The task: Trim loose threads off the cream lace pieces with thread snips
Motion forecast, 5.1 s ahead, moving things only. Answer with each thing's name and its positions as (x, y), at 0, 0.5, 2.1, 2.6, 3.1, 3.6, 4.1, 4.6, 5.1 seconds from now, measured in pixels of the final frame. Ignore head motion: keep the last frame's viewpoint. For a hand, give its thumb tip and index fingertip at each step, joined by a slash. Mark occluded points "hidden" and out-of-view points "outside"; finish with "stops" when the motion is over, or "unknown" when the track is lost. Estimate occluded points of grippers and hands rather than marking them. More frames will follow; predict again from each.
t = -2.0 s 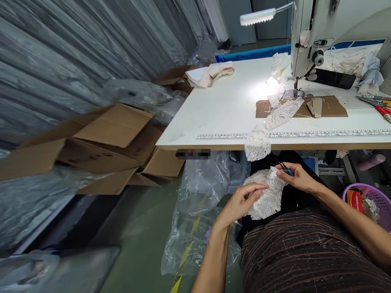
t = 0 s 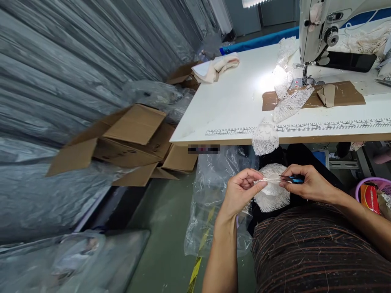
blue thread snips: (292, 179) (294, 175) hidden (290, 174) (298, 197) (296, 179) (293, 164) (291, 152) (299, 191)
cream lace piece: (272, 186) (273, 185) (366, 125) stops
cream lace piece: (265, 138) (265, 138) (262, 146) (268, 183) (272, 196) (272, 191) (272, 191) (272, 189) hidden
cream lace piece: (292, 104) (292, 104) (292, 104) (283, 131) (278, 163) (276, 156) (276, 156) (276, 156) (273, 182)
left hand: (269, 183)/(260, 181) (269, 180)/(261, 169) (262, 154)/(260, 159) (263, 187)/(260, 186) (282, 191)/(278, 189) (277, 183)/(277, 182) (278, 182)/(278, 184) (278, 178)/(276, 184) (274, 170)/(278, 158)
right hand: (282, 184)/(281, 187) (282, 179)/(284, 180) outside/(380, 103) (269, 178)/(279, 185) (282, 200)/(291, 210) (275, 174)/(286, 188) (274, 176)/(283, 188) (281, 153)/(282, 149) (282, 192)/(292, 195)

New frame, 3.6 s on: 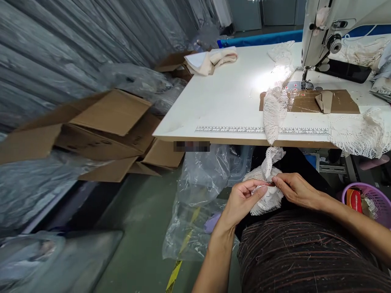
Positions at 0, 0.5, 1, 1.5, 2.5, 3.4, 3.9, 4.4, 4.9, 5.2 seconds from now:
blue thread snips: (290, 184) (288, 169) (287, 156) (293, 197) hidden (298, 174) (292, 177) (292, 184) (296, 187) (296, 185)
cream lace piece: (272, 160) (272, 160) (271, 160) (268, 188) (269, 193) (273, 187) (275, 192) stops
left hand: (271, 188)/(271, 186) (272, 186)/(271, 188) (272, 182)/(269, 188) (269, 174)/(273, 162) (275, 178)/(274, 183) (266, 186)/(263, 171) (282, 192)/(278, 172) (279, 186)/(272, 167) (277, 190)/(278, 172) (274, 189)/(272, 183)
right hand: (269, 178)/(279, 193) (268, 180)/(276, 193) (276, 156)/(277, 152) (276, 197)/(286, 202) (277, 171)/(279, 184) (285, 180)/(289, 182) (275, 180)/(275, 183) (275, 192)/(272, 196) (285, 190)/(277, 184) (284, 187)/(281, 186)

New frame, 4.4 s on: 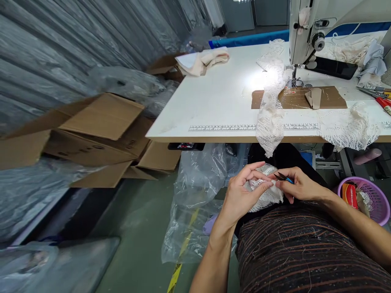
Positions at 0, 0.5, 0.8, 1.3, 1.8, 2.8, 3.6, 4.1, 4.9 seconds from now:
blue thread snips: (283, 177) (287, 181) (287, 179) (286, 174) (283, 170) (289, 150) (291, 194) (289, 176) hidden
cream lace piece: (269, 129) (269, 129) (269, 129) (269, 129) (269, 129) (272, 123) (270, 215) (267, 193) (269, 193)
cream lace piece: (273, 90) (273, 90) (273, 90) (273, 90) (273, 90) (273, 90) (274, 150) (273, 143) (273, 143)
left hand: (271, 180)/(265, 163) (269, 184)/(270, 167) (266, 183)/(265, 178) (264, 178)/(257, 179) (261, 185)/(259, 173) (275, 141)/(270, 148) (278, 191)/(283, 187) (272, 177)/(261, 176) (274, 176)/(273, 179)
right hand: (267, 186)/(265, 190) (277, 184)/(269, 178) (276, 181)/(274, 180) (268, 181)/(276, 181) (266, 177)/(270, 177) (274, 144)/(279, 155) (282, 200)/(289, 209) (273, 183)/(274, 181) (275, 170)/(275, 183)

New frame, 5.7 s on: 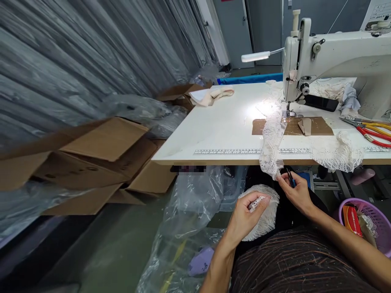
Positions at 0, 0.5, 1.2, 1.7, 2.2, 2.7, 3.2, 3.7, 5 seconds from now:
blue thread snips: (291, 179) (289, 230) hidden hidden (287, 196) (303, 180) (279, 194) (284, 202) (285, 205)
cream lace piece: (271, 159) (266, 236) (265, 219) (264, 218) (270, 214) (288, 195) (271, 218) (267, 222) (267, 219)
cream lace piece: (274, 126) (271, 161) (272, 175) stops
left hand: (269, 198)/(271, 201) (265, 200)/(277, 206) (272, 205)/(272, 206) (273, 205)/(272, 209) (266, 210)/(264, 195) (268, 217)/(267, 203) (267, 211)/(267, 201) (270, 217)/(269, 207) (274, 220)/(273, 224)
right hand: (277, 176)/(279, 182) (280, 235)/(282, 240) (269, 197)/(279, 212) (269, 200)/(280, 212) (275, 203)/(280, 206) (292, 184)/(296, 188) (267, 200)/(267, 203) (270, 208)/(272, 211) (277, 212)/(273, 209)

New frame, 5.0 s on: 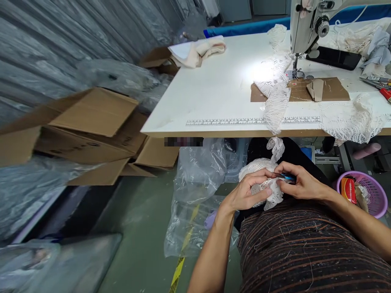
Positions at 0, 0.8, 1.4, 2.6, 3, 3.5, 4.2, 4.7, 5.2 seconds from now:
blue thread snips: (287, 177) (290, 170) (289, 170) (308, 149) (291, 180) hidden hidden (302, 155) (288, 145)
cream lace piece: (269, 190) (268, 178) (265, 177) (261, 185) hidden hidden hidden hidden hidden
cream lace piece: (276, 147) (276, 147) (276, 147) (278, 149) (273, 193) (269, 190) (267, 183) (262, 184) hidden
cream lace piece: (276, 107) (276, 107) (276, 107) (276, 107) (271, 143) (272, 146) (272, 146) (276, 142) (273, 158)
left hand: (276, 191)/(275, 195) (267, 177)/(267, 176) (264, 170)/(256, 167) (283, 153)/(276, 159) (267, 187)/(265, 184) (270, 175)/(271, 173) (273, 174)/(271, 177) (271, 148)/(264, 141) (275, 167)/(279, 163)
right hand: (279, 183)/(275, 181) (281, 175)/(279, 175) (272, 173)/(279, 174) (293, 146)/(296, 146) (275, 189)/(279, 187) (279, 168)/(287, 183) (268, 169)/(278, 179) (288, 153)/(292, 160) (272, 145)/(272, 149)

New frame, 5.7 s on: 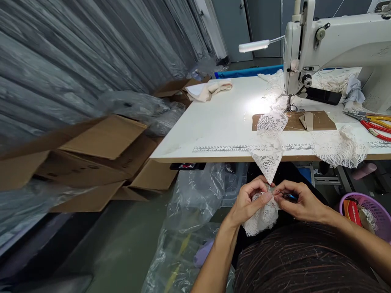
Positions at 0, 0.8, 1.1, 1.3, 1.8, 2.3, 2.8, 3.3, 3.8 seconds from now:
blue thread snips: (288, 195) (284, 193) (283, 193) (282, 192) (295, 177) (288, 188) (290, 198) (295, 195) (298, 190)
cream lace piece: (263, 211) (264, 206) (265, 208) (266, 208) (269, 196) (283, 211) (275, 209) (275, 204) (277, 203)
left hand: (274, 195)/(268, 198) (273, 192)/(272, 195) (275, 192)/(273, 196) (269, 186)/(271, 190) (257, 195)/(254, 193) (280, 203)/(276, 205) (278, 203)/(269, 203) (271, 197)/(267, 198) (273, 195)/(259, 189)
right hand: (274, 199)/(273, 200) (272, 184)/(280, 199) (270, 186)/(278, 197) (271, 198)/(275, 199) (283, 182)/(284, 184) (276, 193)/(276, 197) (278, 205)/(279, 202) (279, 197)/(281, 201) (279, 192)/(287, 196)

